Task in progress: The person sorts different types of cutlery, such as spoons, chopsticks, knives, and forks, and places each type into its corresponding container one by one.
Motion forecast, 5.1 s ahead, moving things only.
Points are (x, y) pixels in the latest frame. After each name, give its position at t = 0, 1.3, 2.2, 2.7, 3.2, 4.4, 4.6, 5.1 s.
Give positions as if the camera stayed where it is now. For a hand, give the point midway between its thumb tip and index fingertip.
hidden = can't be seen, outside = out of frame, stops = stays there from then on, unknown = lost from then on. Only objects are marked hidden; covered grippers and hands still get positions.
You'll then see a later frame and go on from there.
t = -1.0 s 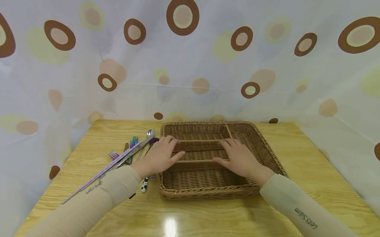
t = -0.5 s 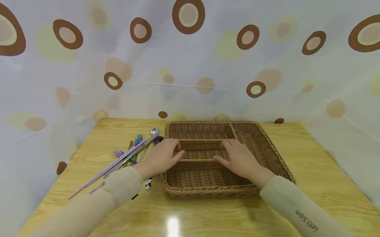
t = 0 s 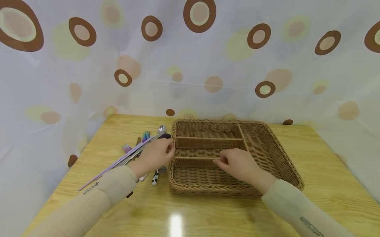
purple metal chopstick: (119, 161) (119, 160) (114, 156) (122, 155) (149, 149) (193, 154) (194, 154) (195, 152)
left hand: (178, 150) (118, 161) (121, 158) (135, 152) (151, 151) (190, 153) (191, 154) (179, 152)
right hand: (224, 163) (223, 167) (223, 167) (224, 167) (222, 166) (208, 154) (209, 156) (215, 153)

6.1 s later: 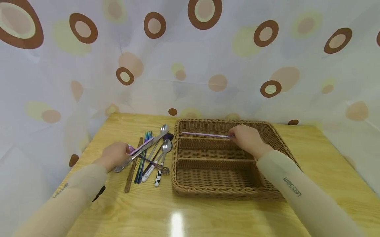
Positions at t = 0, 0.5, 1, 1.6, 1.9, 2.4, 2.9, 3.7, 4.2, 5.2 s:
purple metal chopstick: (128, 156) (129, 156) (129, 155) (127, 154) (128, 152) (148, 150) (171, 149) (193, 146) (193, 139) (206, 135)
left hand: (135, 154) (132, 159) (131, 158) (128, 158) (129, 156) (150, 151) (176, 147) (192, 145) (167, 145) (140, 159)
right hand: (232, 138) (225, 134) (225, 137) (227, 138) (228, 135) (226, 136) (204, 140) (207, 146) (214, 140) (223, 136)

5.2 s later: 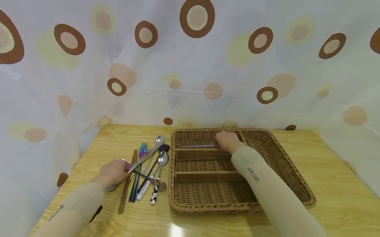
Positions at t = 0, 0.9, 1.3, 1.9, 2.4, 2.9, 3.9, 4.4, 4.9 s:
silver table knife: (137, 164) (138, 162) (137, 161) (152, 153) (194, 154) (205, 156) (218, 161) (221, 165) (223, 169)
left hand: (134, 173) (133, 174) (136, 171) (146, 162) (180, 158) (193, 157) (161, 153) (137, 168) (133, 193)
right hand: (221, 144) (219, 144) (218, 144) (199, 140) (195, 151) (202, 153) (213, 159) (217, 162) (219, 164)

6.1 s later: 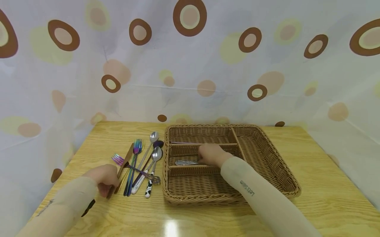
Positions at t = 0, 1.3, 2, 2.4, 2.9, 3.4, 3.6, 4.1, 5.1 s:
copper table knife: (121, 170) (135, 146) (160, 145) (186, 148) (198, 150) (203, 156) (205, 158) (206, 160) (204, 161)
left hand: (120, 186) (136, 161) (157, 151) (172, 150) (182, 153) (152, 151) (146, 155) (144, 159) (136, 170)
right hand: (205, 162) (205, 153) (188, 144) (188, 148) (195, 153) (200, 156) (201, 159) (204, 161) (204, 160)

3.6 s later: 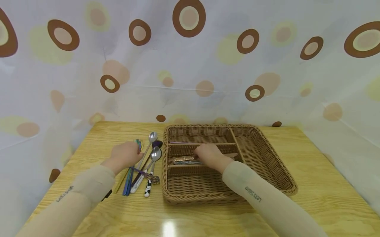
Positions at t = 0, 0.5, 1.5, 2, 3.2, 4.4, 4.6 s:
left hand: (146, 155) (144, 159) (136, 169) (140, 170) (147, 167) (144, 167) (143, 166)

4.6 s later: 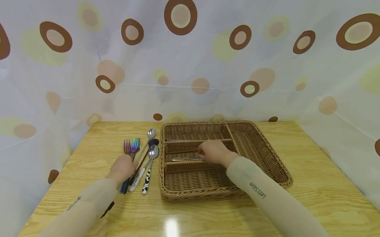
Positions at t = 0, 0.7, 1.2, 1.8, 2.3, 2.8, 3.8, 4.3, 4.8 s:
iridescent purple fork with ornate handle: (126, 163) (133, 155) (157, 146) (187, 144) (199, 146) (211, 145) (254, 158) (248, 163) (246, 162)
left hand: (141, 165) (144, 156) (163, 152) (191, 150) (202, 154) (186, 152) (135, 162) (133, 168) unknown
right hand: (202, 155) (204, 151) (203, 147) (199, 137) (200, 139) (212, 138) (250, 153) (248, 157) (246, 153)

